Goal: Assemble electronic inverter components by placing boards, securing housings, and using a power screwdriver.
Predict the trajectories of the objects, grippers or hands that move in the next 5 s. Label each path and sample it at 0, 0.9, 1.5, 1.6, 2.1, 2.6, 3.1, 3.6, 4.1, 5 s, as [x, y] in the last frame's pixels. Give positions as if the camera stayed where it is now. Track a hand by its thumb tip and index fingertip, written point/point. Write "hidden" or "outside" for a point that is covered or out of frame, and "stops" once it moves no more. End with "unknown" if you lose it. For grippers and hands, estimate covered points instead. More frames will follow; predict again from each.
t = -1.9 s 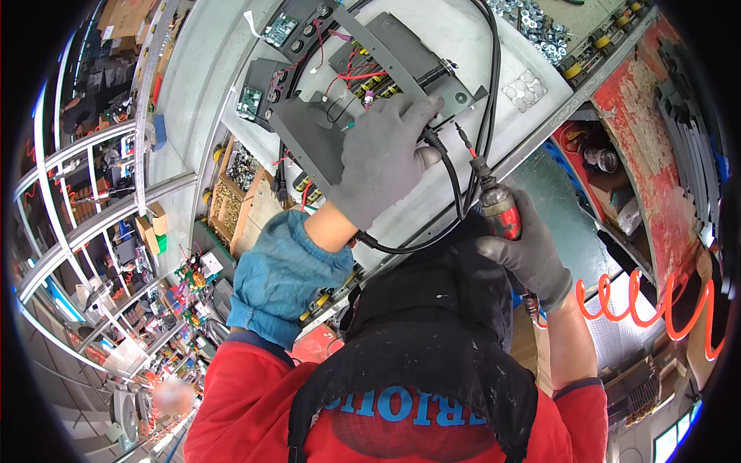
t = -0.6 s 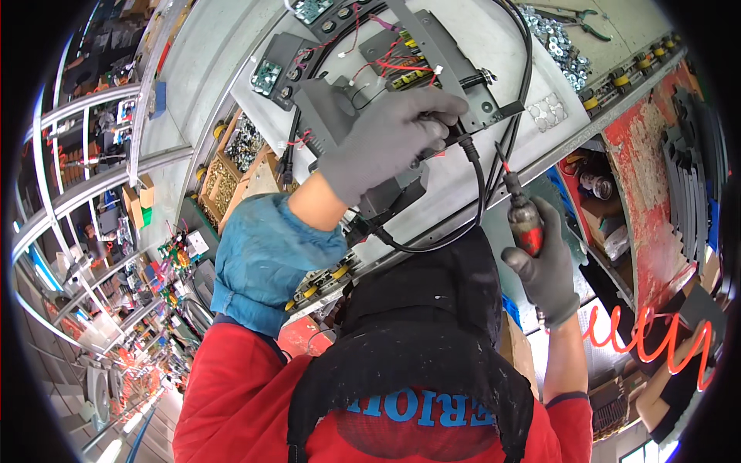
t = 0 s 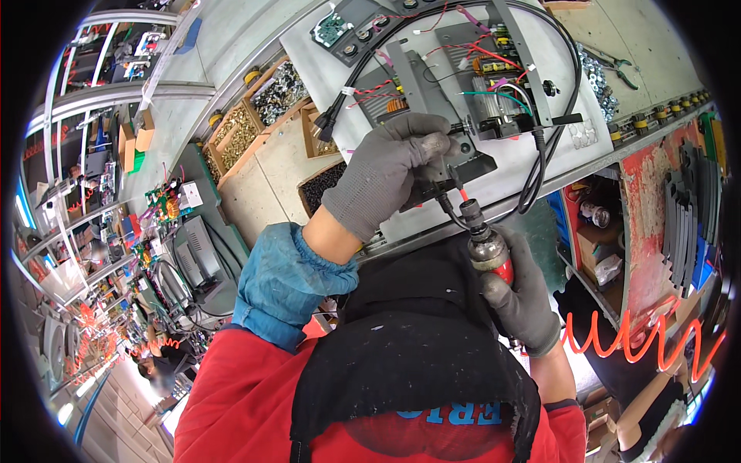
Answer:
red and black power screwdriver: [489, 250] [485, 287] [469, 235] [470, 234] [469, 238] [469, 234] [472, 228] [471, 223] [484, 282] [460, 279]
grey inverter chassis with wiring: [419, 106] [419, 106] [434, 145] [434, 143] [425, 145] [425, 148] [423, 149] [420, 143] [407, 120] [407, 120]
left hand: [437, 134]/[447, 127] [417, 136]/[429, 117] [398, 108]/[406, 106] [393, 112]/[406, 108] [394, 118]/[397, 115] [390, 116]/[391, 112] [396, 115]/[400, 114] [398, 129]/[407, 129] [385, 158]/[395, 148] [413, 193]/[423, 163]
right hand: [482, 287]/[495, 227] [462, 326]/[487, 262] [450, 256]/[472, 227] [451, 256]/[473, 225] [451, 261]/[473, 227] [453, 254]/[475, 220] [455, 245]/[478, 214] [455, 244]/[479, 211] [465, 317]/[490, 262] [439, 320]/[463, 261]

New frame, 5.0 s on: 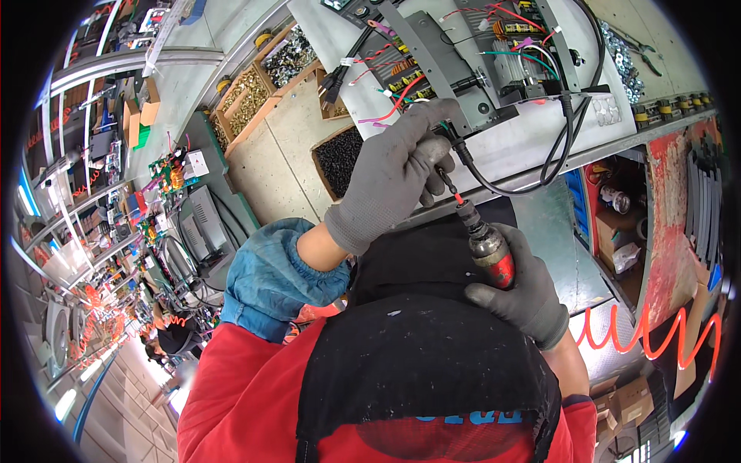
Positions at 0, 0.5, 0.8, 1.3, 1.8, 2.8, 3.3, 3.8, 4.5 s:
red and black power screwdriver: [489, 249] [495, 247] [506, 218] [510, 213] [513, 205] hidden hidden hidden hidden
grey inverter chassis with wiring: [426, 75] [426, 75] [426, 75] [435, 66] [439, 62] [420, 72] [433, 71] [449, 71] [361, 65]
left hand: [442, 143]/[452, 114] [467, 153]/[476, 113] [444, 166]/[475, 121] [453, 152]/[478, 123] [461, 154]/[487, 120] [573, 164]/[586, 122] [581, 81]/[544, 4] [421, 28]/[381, 25] [385, 121]/[397, 108]
right hand: [464, 294]/[492, 230] [476, 287]/[495, 229] [484, 248]/[506, 206] [491, 243]/[518, 198] [499, 227]/[524, 191] [659, 178]/[670, 162] [663, 151]/[675, 150] [549, 18]/[528, 1] [554, 57]/[561, 56]

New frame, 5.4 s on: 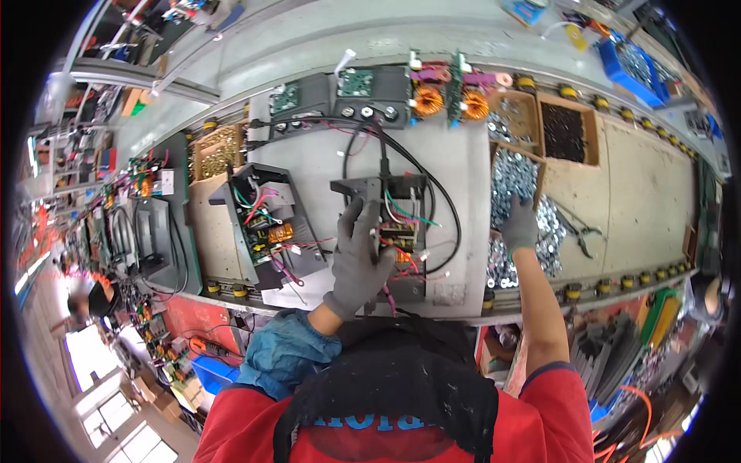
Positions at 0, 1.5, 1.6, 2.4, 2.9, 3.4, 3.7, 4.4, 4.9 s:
grey inverter chassis with wiring: [388, 237] [352, 298] stops
front control panel with circuit board: [373, 95] [411, 226] [407, 250] [400, 342] [412, 366] [404, 339] [397, 337] stops
left hand: [388, 245]/[371, 200] [392, 134]/[404, 121] [423, 176]/[439, 169] [378, 339]/[373, 317] [398, 348]/[401, 331] [387, 324]/[390, 307] [383, 319]/[383, 302] stops
right hand: [510, 217]/[512, 201] [516, 201]/[471, 166] [509, 223]/[456, 186] [451, 344]/[423, 331] [404, 323]/[404, 310] [419, 301]/[438, 292] [411, 308]/[417, 297] [433, 308]/[422, 297] [414, 307]/[410, 299]

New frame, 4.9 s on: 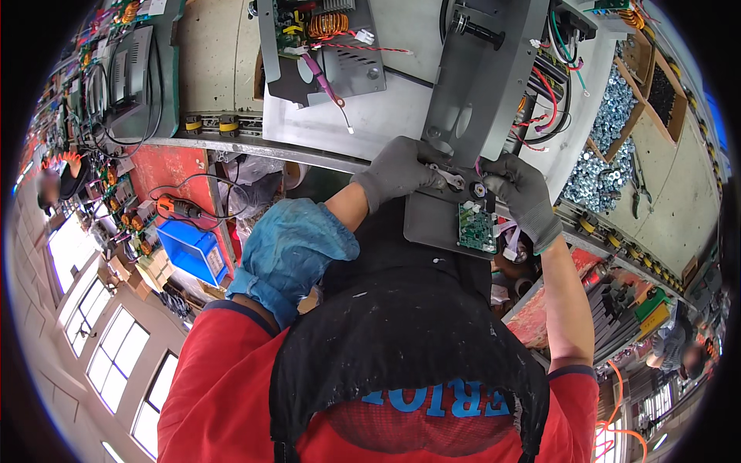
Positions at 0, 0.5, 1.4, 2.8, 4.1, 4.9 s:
grey inverter chassis with wiring: [492, 81] [491, 78] [502, 59] [494, 75] [499, 64] [498, 64]
front control panel with circuit board: [453, 212] [460, 214] [457, 199] [444, 204] [457, 193] [452, 193]
left hand: [442, 183]/[444, 164] [448, 185]/[441, 162] [419, 150]/[428, 145] [419, 140]/[430, 138] [423, 125]/[428, 124] [423, 120]/[428, 121]
right hand: [488, 181]/[483, 169] [479, 184]/[469, 170] [466, 173]/[460, 158] [467, 174]/[458, 161] [457, 163]/[449, 152] [451, 159]/[445, 150]

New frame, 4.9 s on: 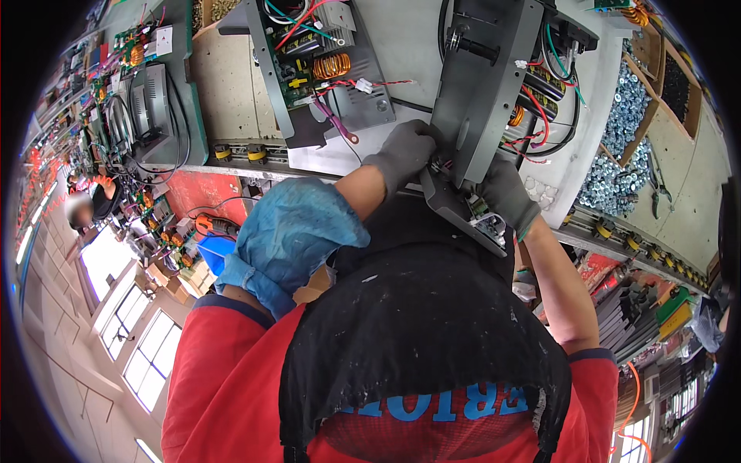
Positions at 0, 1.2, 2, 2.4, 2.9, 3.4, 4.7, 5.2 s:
grey inverter chassis with wiring: [498, 87] [507, 69] [498, 76] [496, 74] [489, 74] [491, 82] [499, 92] [492, 90]
front control panel with circuit board: [465, 211] [498, 183] [469, 204] [468, 204] [472, 194] [471, 204] [476, 207] [481, 204]
left hand: [434, 143]/[441, 141] [450, 134]/[454, 128] [440, 140]/[447, 139] [438, 141]/[444, 141] [434, 139]/[432, 139] [437, 154]/[446, 147] [446, 155]/[448, 154] [438, 149]/[440, 145]
right hand: [462, 179]/[457, 169] [484, 166]/[480, 158] [468, 182]/[462, 167] [464, 176]/[466, 166] [562, 150]/[554, 148] [492, 228]/[501, 190] [500, 222]/[510, 198] [483, 155]/[470, 157]

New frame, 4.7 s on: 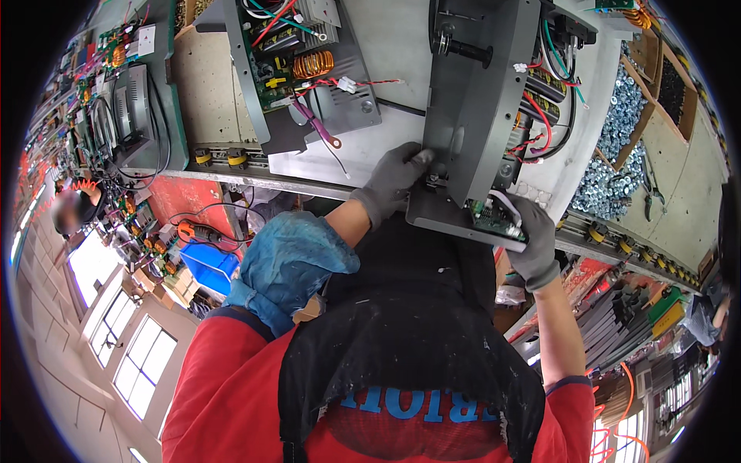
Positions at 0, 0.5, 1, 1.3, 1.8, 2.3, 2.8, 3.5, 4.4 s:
grey inverter chassis with wiring: [492, 93] [484, 91] [490, 91] [486, 83] [484, 77] [485, 71] [494, 112] [553, 48] [541, 11]
front control panel with circuit board: [467, 214] [471, 210] [476, 206] [476, 202] [484, 184] [481, 174] [518, 227] [564, 25] outside
left hand: [435, 159]/[437, 158] [426, 153]/[428, 148] [425, 151]/[428, 141] [429, 151]/[433, 136] [422, 182]/[435, 146] [412, 166]/[427, 142] [409, 281]/[418, 252] [482, 104]/[474, 54] outside
right hand: [492, 230]/[502, 205] [475, 160]/[461, 161] [488, 166]/[477, 155] [504, 212]/[515, 168] [492, 192]/[508, 162] [504, 181]/[504, 158] [532, 299]/[535, 262] [618, 67]/[652, 43] [622, 18]/[629, 10]

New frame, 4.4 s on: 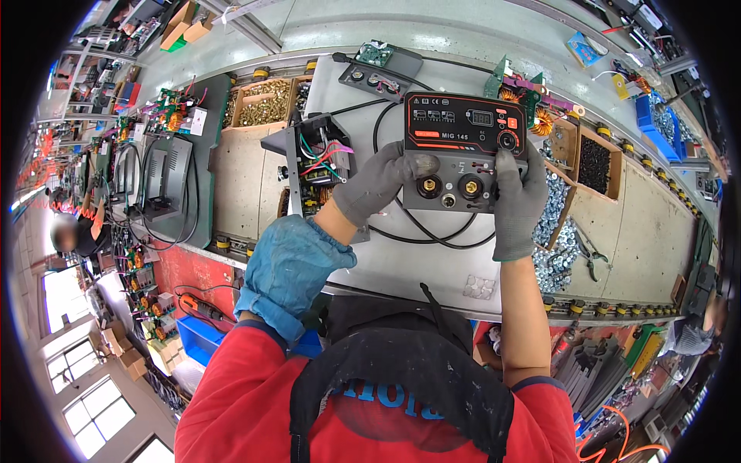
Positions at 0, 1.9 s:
left hand: [419, 164]/[424, 154] [411, 218]/[428, 207]
right hand: [502, 152]/[516, 137] [480, 162]/[487, 134]

